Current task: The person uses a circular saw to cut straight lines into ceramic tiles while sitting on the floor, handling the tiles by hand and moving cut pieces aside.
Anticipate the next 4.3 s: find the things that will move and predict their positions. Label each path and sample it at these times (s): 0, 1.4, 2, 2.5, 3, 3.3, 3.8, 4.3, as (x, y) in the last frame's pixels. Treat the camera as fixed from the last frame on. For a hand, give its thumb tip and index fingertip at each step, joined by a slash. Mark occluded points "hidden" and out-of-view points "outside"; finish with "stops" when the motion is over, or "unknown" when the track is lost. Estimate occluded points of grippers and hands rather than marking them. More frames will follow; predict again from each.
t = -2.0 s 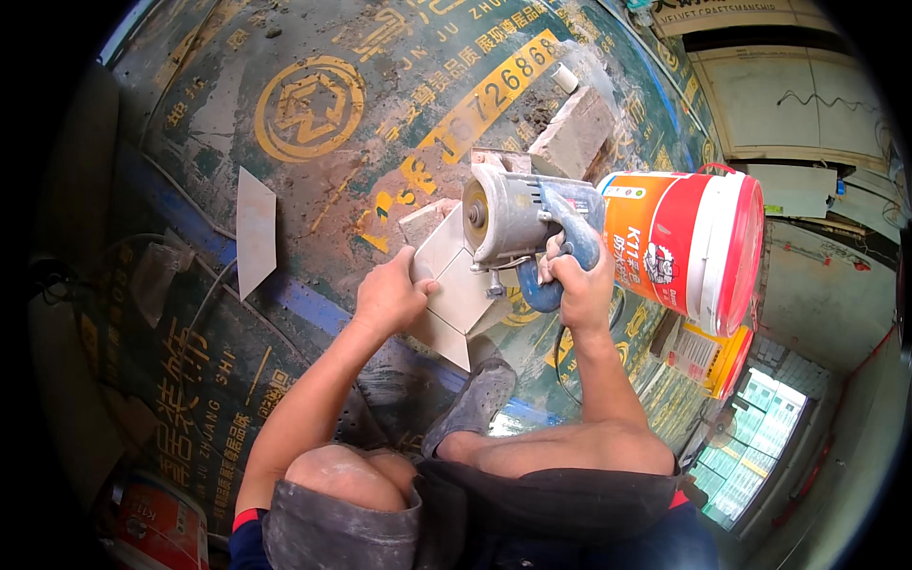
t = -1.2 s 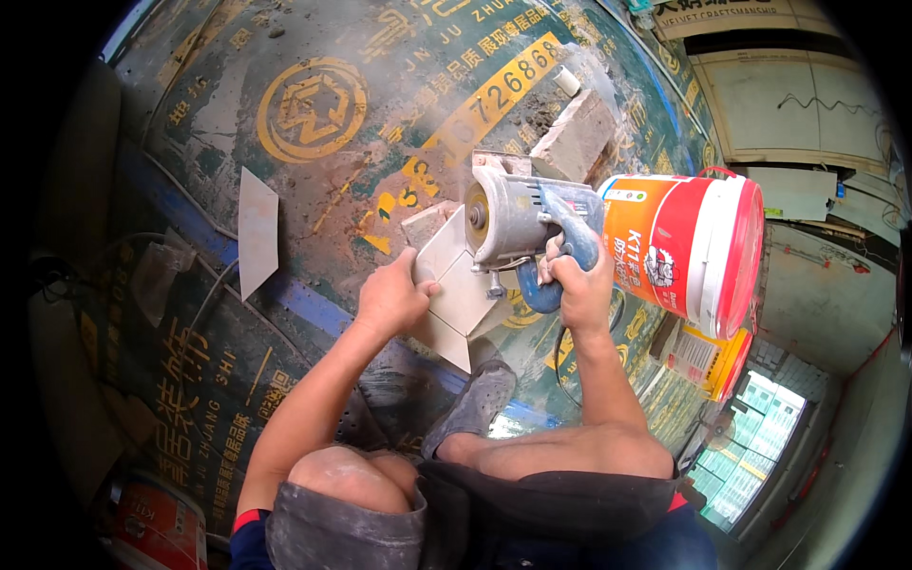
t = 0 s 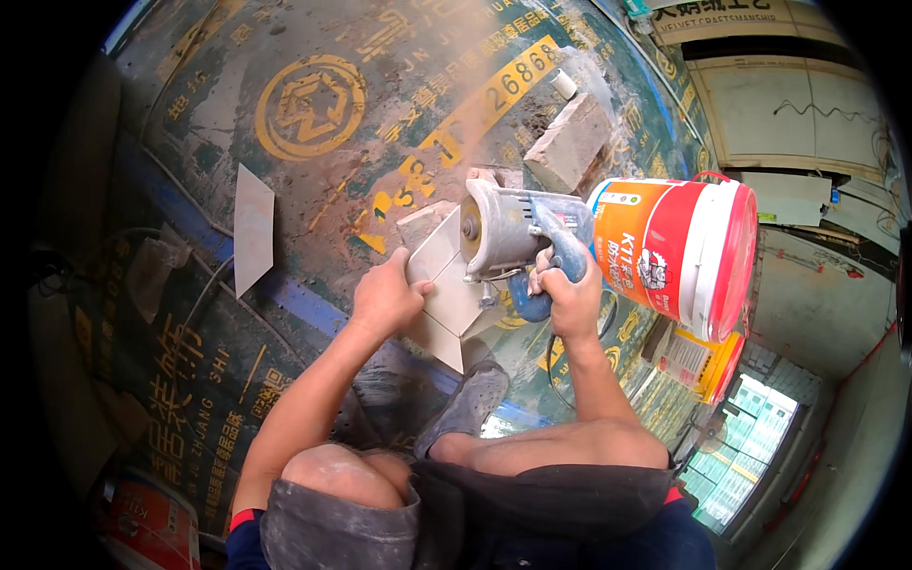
blue and silver circular saw: (522, 232) (600, 323) (594, 304) (565, 281) (541, 235) (535, 231) stops
square beige ceramic tile: (452, 296) (436, 291) (441, 268) (445, 294) (450, 293) stops
left hand: (430, 286)/(405, 267) (381, 325)/(367, 323) (387, 270)/(382, 267) (407, 291)/(398, 290) (422, 281)/(397, 276) (427, 282)/(400, 274) stops
right hand: (547, 269)/(546, 255) (622, 373)/(620, 341) (625, 358)/(622, 333) (600, 327)/(595, 296) (562, 278)/(562, 259) (559, 271)/(558, 256) stops

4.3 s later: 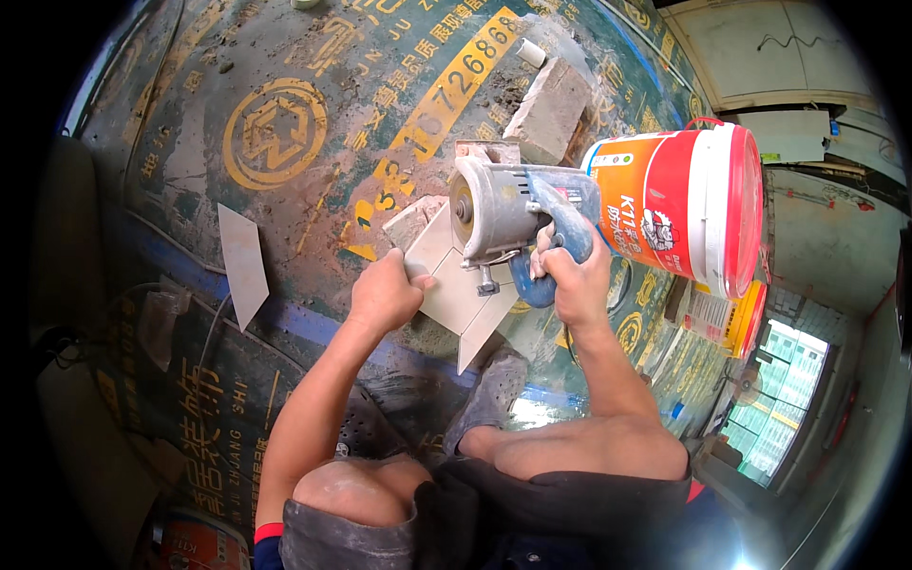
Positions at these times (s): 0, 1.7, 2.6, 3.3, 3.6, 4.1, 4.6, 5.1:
blue and silver circular saw: (517, 215) (514, 212) (518, 218) (523, 231) (605, 236) (748, 256) (771, 240) (768, 249)
square beige ceramic tile: (453, 289) (453, 288) (453, 288) (457, 307) stops
trapezoid beige tile piece: hidden hidden hidden (421, 243) (335, 242) (386, 159) (632, 289) (636, 273)
left hand: (430, 281)/(400, 276) (430, 281)/(401, 274) (432, 280)/(403, 273) (420, 276)/(397, 273) (336, 256)/(353, 254) (314, 53)/(357, 105) (506, 152)/(489, 184) (546, 165)/(524, 185)
right hand: (548, 253)/(547, 233) (545, 240)/(544, 230) (543, 252)/(542, 234) (558, 270)/(555, 243) (679, 283)/(669, 251) (782, 303)/(771, 262) (775, 300)/(763, 224) (770, 313)/(763, 245)

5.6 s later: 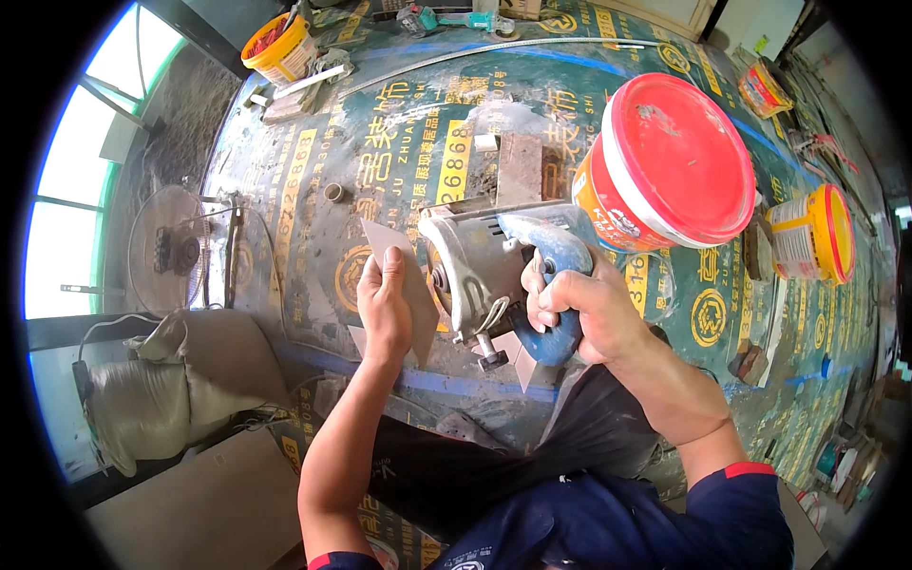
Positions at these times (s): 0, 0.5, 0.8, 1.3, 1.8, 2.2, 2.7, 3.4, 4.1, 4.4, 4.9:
blue and silver circular saw: (494, 268) (495, 276) (497, 280) (521, 263) (538, 246) (568, 248) (565, 247) (538, 260) (498, 265) (493, 270) (491, 275)
square beige ceramic tile: (506, 351) (506, 351) (506, 351) (506, 351) (506, 351) (493, 333) (477, 308) (478, 319) (482, 345) stops
trapezoid beige tile piece: (406, 288) (409, 287) (375, 283) (364, 354) stops
trapezoid beige tile piece: hidden hidden hidden hidden hidden hidden hidden (438, 321) (456, 312) stops
left hand: (389, 250)/(406, 255) (393, 244)/(409, 252) (363, 249)/(375, 258) (358, 341)/(360, 344) (435, 335)/(423, 336) (464, 337)/(465, 339) (473, 361)/(481, 366) (431, 307)/(444, 308) (445, 287)/(457, 299) stops
right hand: (544, 294)/(523, 253) (544, 302)/(520, 260) (554, 295)/(534, 261) (578, 266)/(563, 245) (597, 247)/(584, 231) (618, 251)/(605, 230) (623, 248)/(611, 233) (590, 274)/(579, 248) (538, 276)/(526, 252) (533, 280)/(519, 256) (531, 282)/(520, 263)

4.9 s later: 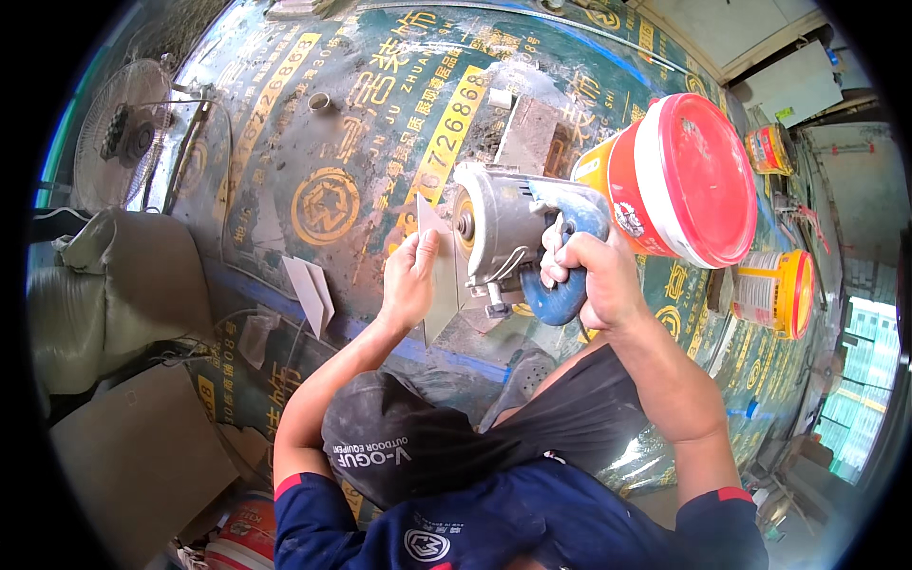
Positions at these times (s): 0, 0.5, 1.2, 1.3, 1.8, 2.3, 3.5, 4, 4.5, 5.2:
blue and silver circular saw: (516, 229) (510, 236) (500, 239) (499, 238) (496, 243) (501, 240) (486, 265) (532, 241) (601, 208) (615, 233)
square beige ceramic tile: (479, 312) (479, 312) (479, 312) (479, 312) (479, 312) (479, 312) (479, 312) (479, 312) (483, 256) (411, 185)
trapezoid beige tile piece: (437, 266) (432, 267) (428, 268) (427, 267) (427, 267) (411, 263) (405, 245) (300, 298) stops
left hand: (432, 233)/(440, 249) (426, 234)/(436, 244) (420, 237)/(430, 249) (419, 237)/(429, 250) (414, 234)/(426, 246) (393, 227)/(411, 236) (393, 216)/(415, 227) (306, 290)/(300, 292) (466, 266)/(469, 222) (470, 238)/(481, 224)
right hand: (561, 249)/(553, 225) (547, 241)/(552, 239) (537, 239)/(541, 238) (536, 238)/(539, 238) (529, 237)/(532, 236) (543, 242)/(543, 234) (520, 268)/(515, 255) (579, 247)/(566, 221) (654, 231)/(649, 216) (679, 265)/(669, 242)

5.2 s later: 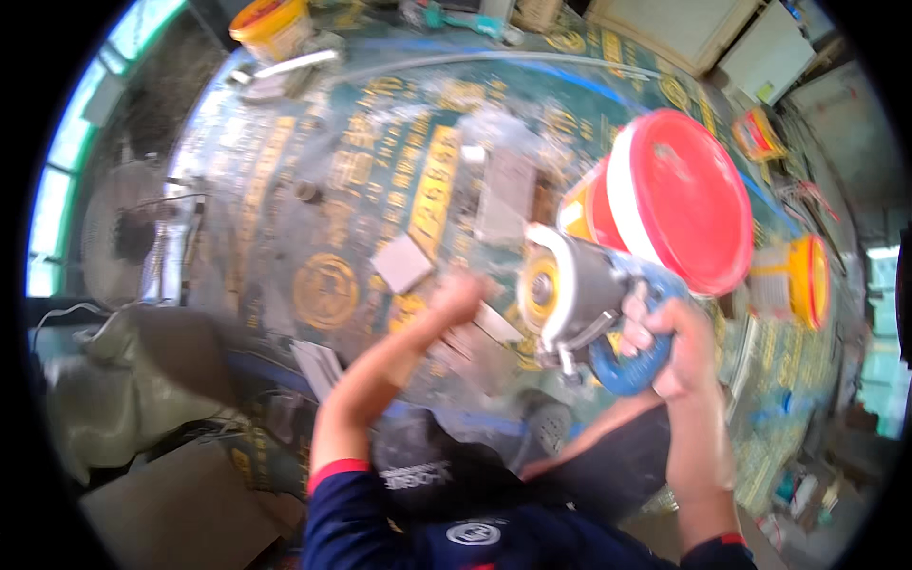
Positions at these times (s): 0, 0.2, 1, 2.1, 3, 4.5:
blue and silver circular saw: (587, 299) (586, 303) (505, 288) (475, 302) (473, 314) (460, 337)
trapezoid beige tile piece: (496, 323) (482, 309) (383, 343) (410, 358) (392, 348) (373, 334)
left hand: (470, 300)/(478, 285) (497, 324)/(501, 315) (381, 301)/(392, 296) (413, 309)/(417, 310) (383, 295)/(395, 295) (359, 286)/(365, 291)
right hand: (658, 320)/(645, 297) (659, 319)/(645, 296) (557, 295)/(551, 280) (523, 320)/(507, 286) (523, 327)/(518, 302) (502, 337)/(500, 322)

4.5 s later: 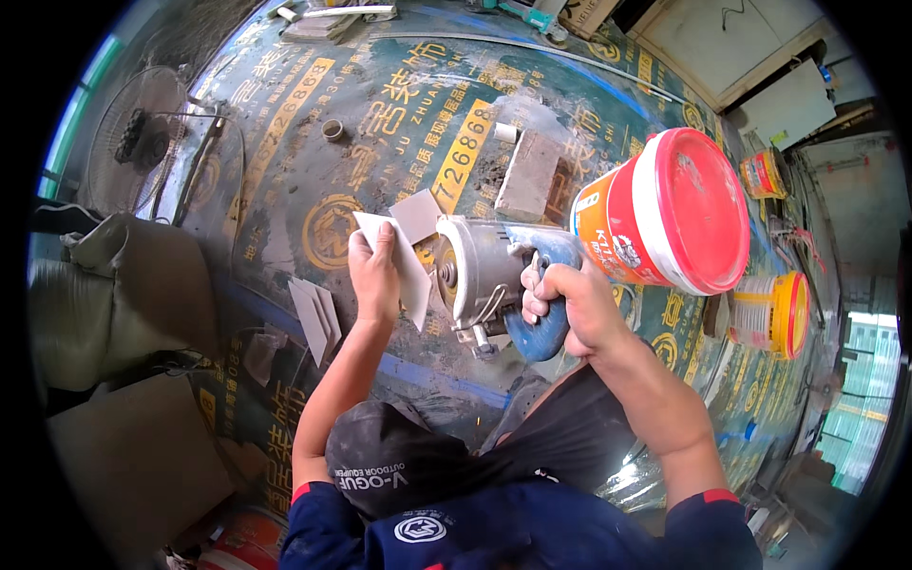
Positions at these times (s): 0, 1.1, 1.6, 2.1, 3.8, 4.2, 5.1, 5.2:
blue and silver circular saw: (499, 275) (508, 268) (505, 269) (506, 269) (597, 255) (622, 333) (591, 319) (592, 319)
trapezoid beige tile piece: (400, 266) (411, 264) (408, 265) (409, 263) (309, 319) hidden hidden hidden
left hand: (385, 223)/(387, 231) (399, 228)/(391, 229) (394, 225)/(388, 228) (394, 224)/(387, 228) (308, 314)/(293, 304) (410, 217)/(408, 202) (367, 245)/(362, 244) (387, 235)/(380, 234)
right hand: (539, 281)/(539, 267) (548, 275)/(548, 267) (552, 276)/(551, 265) (554, 274)/(554, 266) (672, 280)/(652, 254) (668, 334)/(656, 326) (626, 305)/(624, 306) (626, 309)/(624, 310)

